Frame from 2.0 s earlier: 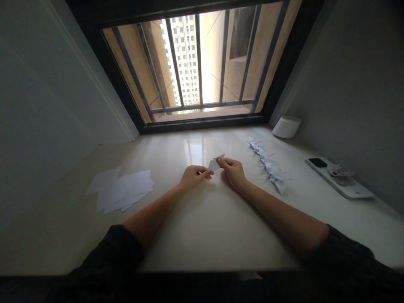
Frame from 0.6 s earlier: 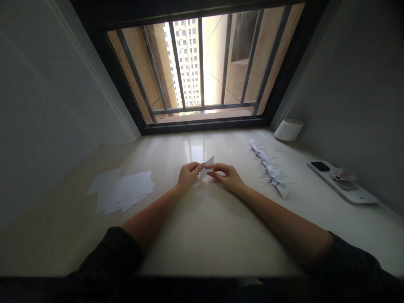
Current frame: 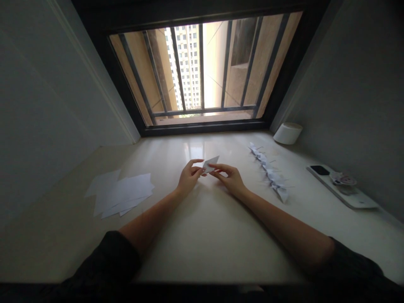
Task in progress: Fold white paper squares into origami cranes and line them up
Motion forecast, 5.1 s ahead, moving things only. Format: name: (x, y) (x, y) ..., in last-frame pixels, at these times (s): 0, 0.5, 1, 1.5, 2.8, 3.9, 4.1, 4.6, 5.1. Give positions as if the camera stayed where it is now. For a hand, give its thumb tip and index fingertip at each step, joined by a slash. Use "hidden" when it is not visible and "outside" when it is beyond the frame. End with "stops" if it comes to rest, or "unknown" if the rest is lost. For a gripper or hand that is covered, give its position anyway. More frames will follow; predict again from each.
left hand: (206, 168)/(203, 161) (209, 172)/(208, 167) (210, 173)/(210, 169) (210, 174)/(210, 170) (208, 171)/(206, 168) (208, 171)/(207, 168) (208, 171)/(207, 168) (207, 170)/(206, 166) (210, 172)/(202, 158)

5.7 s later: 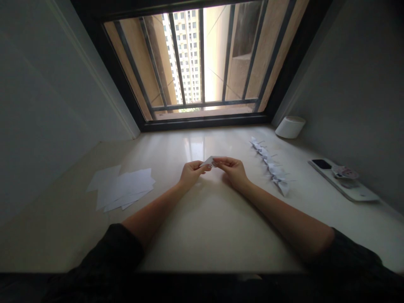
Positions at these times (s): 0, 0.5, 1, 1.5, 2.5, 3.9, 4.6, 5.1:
left hand: (211, 166)/(211, 167) (211, 166)/(213, 167) (212, 166)/(212, 165) (208, 163)/(205, 161) (209, 166)/(210, 163) (207, 165)/(207, 162) stops
right hand: (215, 163)/(214, 159) (218, 161)/(216, 157) (218, 163)/(212, 155) (211, 171)/(211, 162) (213, 166)/(212, 163) stops

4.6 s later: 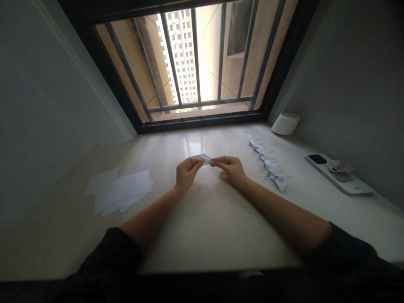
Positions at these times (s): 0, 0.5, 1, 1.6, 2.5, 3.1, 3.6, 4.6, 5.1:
left hand: (203, 163)/(203, 162) (204, 163)/(203, 162) (203, 163)/(202, 162) (203, 163)/(202, 161) (203, 164)/(202, 162) (204, 163)/(198, 163) (205, 163)/(196, 165) (207, 166)/(197, 151) (205, 164)/(201, 161)

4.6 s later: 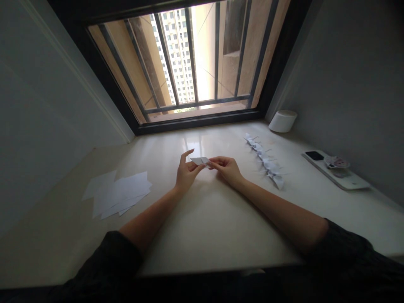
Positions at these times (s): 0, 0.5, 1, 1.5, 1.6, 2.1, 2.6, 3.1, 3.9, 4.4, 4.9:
left hand: (205, 166)/(195, 151) (203, 164)/(199, 161) (201, 163)/(196, 158) (202, 164)/(198, 161) (202, 164)/(198, 163) (207, 168)/(206, 160) (204, 165)/(203, 162) (204, 165)/(205, 162) (203, 165)/(203, 160) (203, 165)/(203, 161) (203, 164)/(200, 158)

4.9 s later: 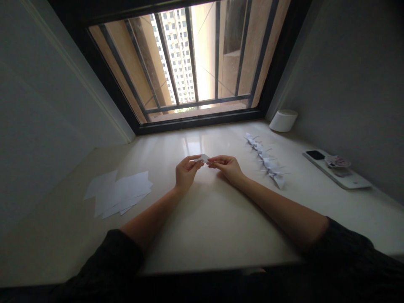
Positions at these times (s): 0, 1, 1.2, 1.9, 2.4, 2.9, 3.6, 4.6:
right hand: (210, 164)/(210, 160) (210, 163)/(211, 161) (209, 168)/(207, 164) (207, 172)/(204, 163) (209, 166)/(208, 161) (210, 164)/(210, 162) (211, 162)/(211, 159) (212, 161)/(212, 158)

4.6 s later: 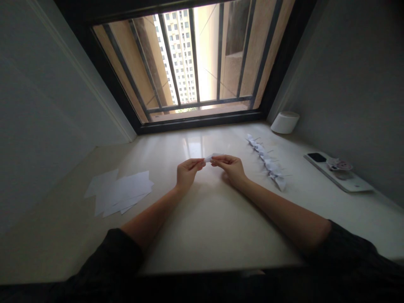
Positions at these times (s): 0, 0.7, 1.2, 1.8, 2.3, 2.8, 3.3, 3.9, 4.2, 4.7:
partly folded white paper crane: (209, 158) (208, 160) (207, 161) (209, 160) (211, 159) (214, 157) (216, 159) (217, 160) (217, 159) (210, 159)
left hand: (204, 163)/(203, 160) (208, 167)/(207, 159) (208, 165)/(208, 166) (208, 165)/(211, 165) (210, 168)/(213, 163) (206, 164)/(209, 166) (208, 166)/(211, 168) (208, 167)/(212, 172) (206, 165)/(212, 171) (210, 168)/(208, 173)
right hand: (214, 162)/(214, 159) (214, 162)/(215, 160) (213, 163)/(213, 161) (215, 161)/(216, 158) (217, 158)/(218, 156) (216, 160)/(225, 157) (213, 161)/(212, 158) (213, 159)/(212, 158) (212, 159)/(213, 154) (207, 165)/(206, 156)

